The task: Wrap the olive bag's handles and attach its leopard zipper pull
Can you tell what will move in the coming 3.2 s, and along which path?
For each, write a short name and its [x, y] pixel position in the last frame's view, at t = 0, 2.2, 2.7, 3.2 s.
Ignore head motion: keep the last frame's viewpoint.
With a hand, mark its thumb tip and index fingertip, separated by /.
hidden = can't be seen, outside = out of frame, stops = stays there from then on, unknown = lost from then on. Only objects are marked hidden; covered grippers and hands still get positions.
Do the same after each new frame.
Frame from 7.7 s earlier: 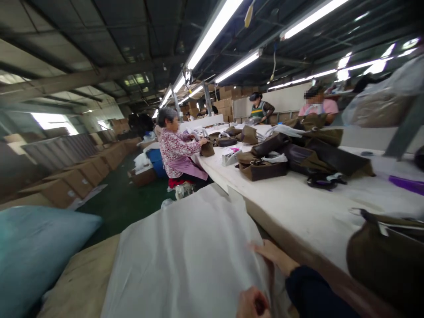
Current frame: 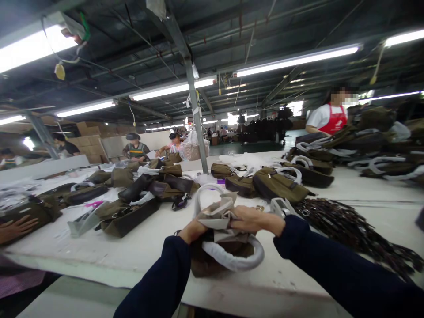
grey-white stuffing paper sheet: [217, 218] hidden [211, 229] [210, 227]
left hand: [223, 217]/[224, 209] [231, 235]/[235, 236] [170, 244]/[167, 239] [186, 224]/[194, 220]

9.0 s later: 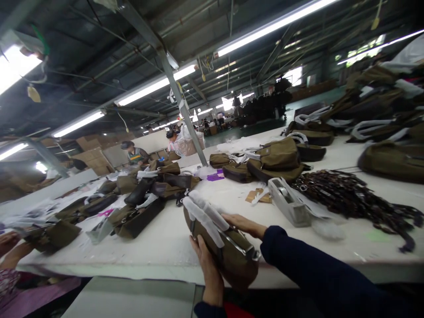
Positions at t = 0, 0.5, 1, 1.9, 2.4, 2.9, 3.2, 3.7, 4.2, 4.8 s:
olive bag with white-wrapped handles: [222, 245] [228, 260] [234, 241] [241, 242] [236, 242] [234, 239] [234, 235] [235, 235] [237, 238] [233, 245]
right hand: [224, 215]/[218, 221] [214, 233]/[209, 221] [224, 190]/[224, 185] [245, 197]/[249, 207] [247, 193]/[251, 205] [236, 192]/[237, 193] [238, 185]/[238, 182] [235, 190]/[233, 187] [227, 191]/[230, 185] [230, 194]/[229, 183]

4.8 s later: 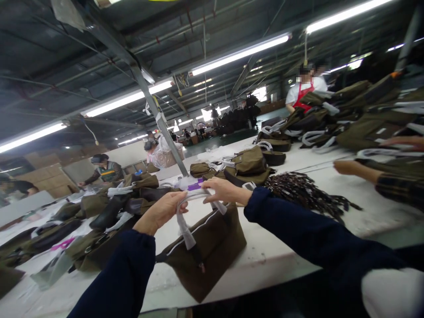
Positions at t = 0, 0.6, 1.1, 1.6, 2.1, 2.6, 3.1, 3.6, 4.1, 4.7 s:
olive bag with white-wrapped handles: [207, 251] [180, 245] [160, 241] [189, 242] [189, 252] [187, 248] [190, 245] [189, 249] [188, 252] [186, 254]
small translucent tape strip: hidden hidden hidden [225, 202] [194, 229] [196, 211] [182, 195] stops

